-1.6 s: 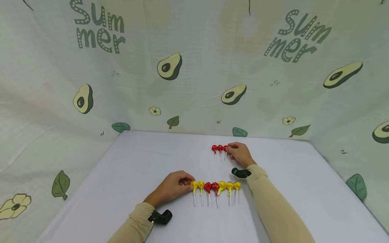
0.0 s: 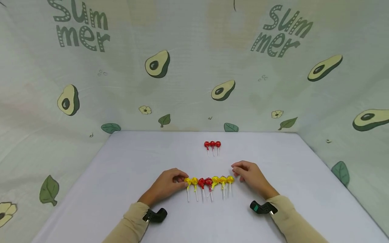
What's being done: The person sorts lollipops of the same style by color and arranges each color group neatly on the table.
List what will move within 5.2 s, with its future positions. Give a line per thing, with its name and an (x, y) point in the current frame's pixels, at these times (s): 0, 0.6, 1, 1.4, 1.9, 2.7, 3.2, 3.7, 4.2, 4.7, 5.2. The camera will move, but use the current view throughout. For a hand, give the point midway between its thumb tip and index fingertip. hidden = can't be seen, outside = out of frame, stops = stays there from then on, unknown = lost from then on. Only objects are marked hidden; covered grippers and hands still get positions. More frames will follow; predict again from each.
yellow lollipop: (188, 184) (188, 184) (188, 184) (187, 184) (187, 183) (184, 175) (190, 165) (194, 160) (198, 160) (202, 159) (206, 160)
left hand: (188, 184) (188, 184) (189, 185) (189, 184) (188, 183) (187, 174) (192, 164) (196, 160) (200, 159) (203, 158) (208, 159)
right hand: (235, 170) (233, 176) (232, 181) stops

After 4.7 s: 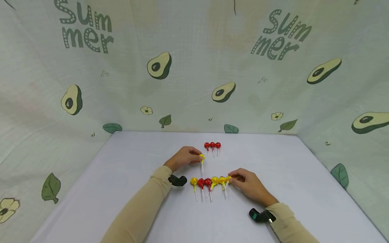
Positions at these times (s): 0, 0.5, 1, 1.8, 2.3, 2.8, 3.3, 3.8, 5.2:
yellow lollipop: (202, 160) (206, 160) stops
left hand: (203, 159) (208, 160) (209, 160) (210, 159) (210, 160) (210, 160) (210, 159) (210, 159) (199, 165)

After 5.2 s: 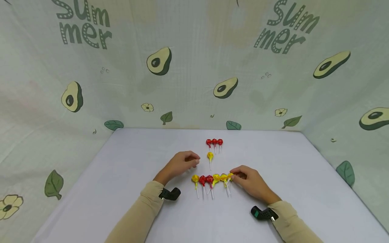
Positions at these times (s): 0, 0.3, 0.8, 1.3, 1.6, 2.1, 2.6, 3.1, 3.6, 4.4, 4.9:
yellow lollipop: (230, 178) (230, 178) (230, 178) (232, 179) (231, 179) (232, 180) (232, 182) (234, 180) (237, 175) (232, 164) (226, 153)
left hand: (200, 162) (199, 164) (196, 177) (197, 179) stops
right hand: (233, 177) (233, 177) (233, 177) (234, 179) (233, 178) (233, 179) (233, 182) (235, 181) (237, 174) (234, 163) (228, 151)

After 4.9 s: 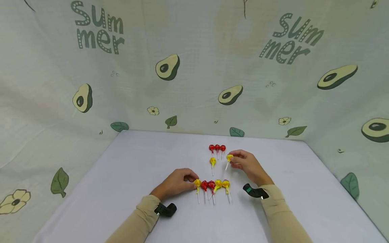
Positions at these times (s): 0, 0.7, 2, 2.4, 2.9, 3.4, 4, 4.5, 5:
yellow lollipop: (229, 159) (221, 157) (220, 162) stops
right hand: (231, 157) (222, 155) (220, 161) (219, 161) (219, 161) (220, 162) (224, 161) (226, 163) (231, 171)

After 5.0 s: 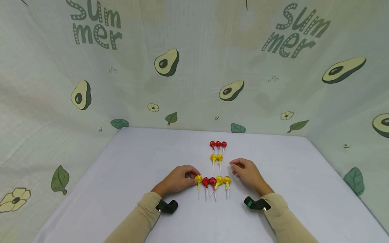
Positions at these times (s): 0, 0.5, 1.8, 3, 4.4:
yellow lollipop: (199, 181) (198, 181) (198, 175) (198, 159) (206, 157)
left hand: (200, 181) (199, 181) (199, 175) (199, 158) (207, 156)
right hand: (233, 167) (234, 176) (231, 181) stops

